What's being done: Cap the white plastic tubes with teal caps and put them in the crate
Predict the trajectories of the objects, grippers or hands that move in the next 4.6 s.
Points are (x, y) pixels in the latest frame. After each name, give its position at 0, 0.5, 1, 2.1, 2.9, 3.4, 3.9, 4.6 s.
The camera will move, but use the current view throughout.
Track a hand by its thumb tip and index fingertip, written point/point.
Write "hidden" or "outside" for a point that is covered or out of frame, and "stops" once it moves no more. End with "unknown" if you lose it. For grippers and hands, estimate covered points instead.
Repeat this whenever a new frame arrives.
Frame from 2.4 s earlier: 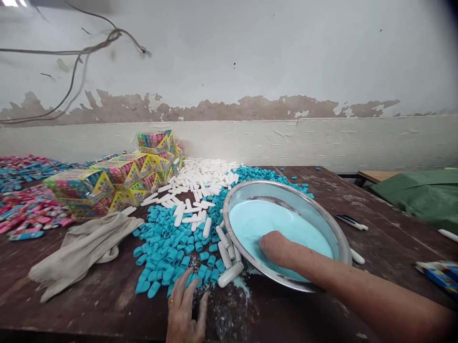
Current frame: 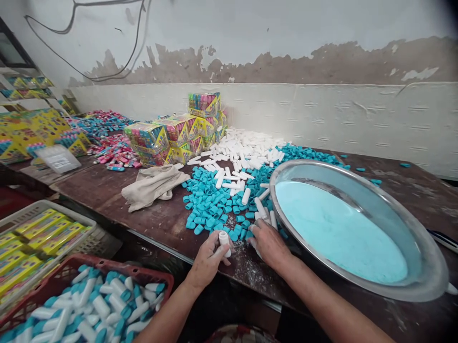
white plastic tube: (225, 244) (228, 244) (245, 262) (219, 252) (234, 253) (234, 252) (212, 247) (220, 243)
teal cap: hidden hidden (258, 256) (228, 244) (238, 244) (237, 243) (217, 238) (224, 233)
left hand: (231, 242)/(231, 245) (235, 246)/(236, 248) (252, 271)/(248, 273) (233, 253)/(228, 253) (253, 262)/(251, 256) (254, 262)/(251, 258) (223, 245)/(222, 245) (233, 241)/(231, 243)
right hand: (250, 239)/(251, 235) (252, 239)/(248, 241) (257, 257)/(256, 256) (265, 235)/(259, 237) (259, 258)/(249, 257) (258, 261)/(253, 262) (248, 227)/(244, 234) (242, 229)/(238, 230)

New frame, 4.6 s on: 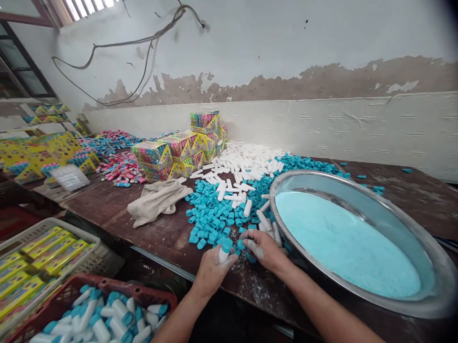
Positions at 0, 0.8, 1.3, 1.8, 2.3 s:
white plastic tube: (223, 256) (242, 286) (239, 290) hidden hidden
teal cap: (226, 246) (255, 283) (250, 284) hidden hidden
left hand: (235, 254)/(234, 256) (249, 290)/(242, 292) (242, 293)/(236, 293) unknown
right hand: (245, 242)/(241, 243) (267, 282)/(269, 285) (264, 289)/(259, 285) (323, 316)/(315, 299) (331, 308)/(327, 292)

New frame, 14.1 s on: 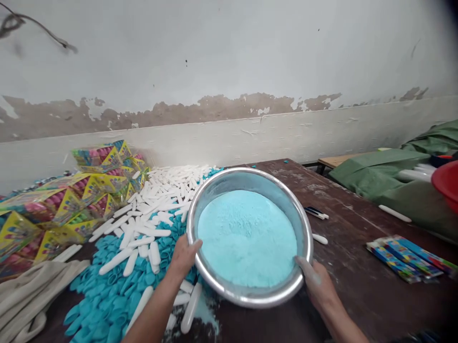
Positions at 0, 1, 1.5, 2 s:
left hand: (201, 239)/(201, 241) (199, 239)/(201, 241) (197, 232)/(201, 237) (188, 318)/(185, 312)

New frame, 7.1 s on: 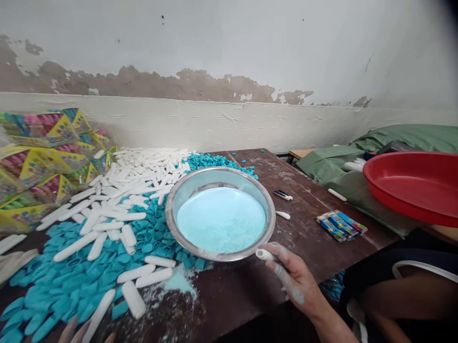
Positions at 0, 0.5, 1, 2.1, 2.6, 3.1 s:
white plastic tube: (266, 255) (249, 219) (219, 220) (207, 228) (213, 223) (219, 218)
right hand: (269, 261)/(259, 249) (250, 222)/(245, 220) (225, 216)/(223, 221) (214, 233)/(207, 237) (220, 227)/(218, 234) (226, 224)/(221, 224)

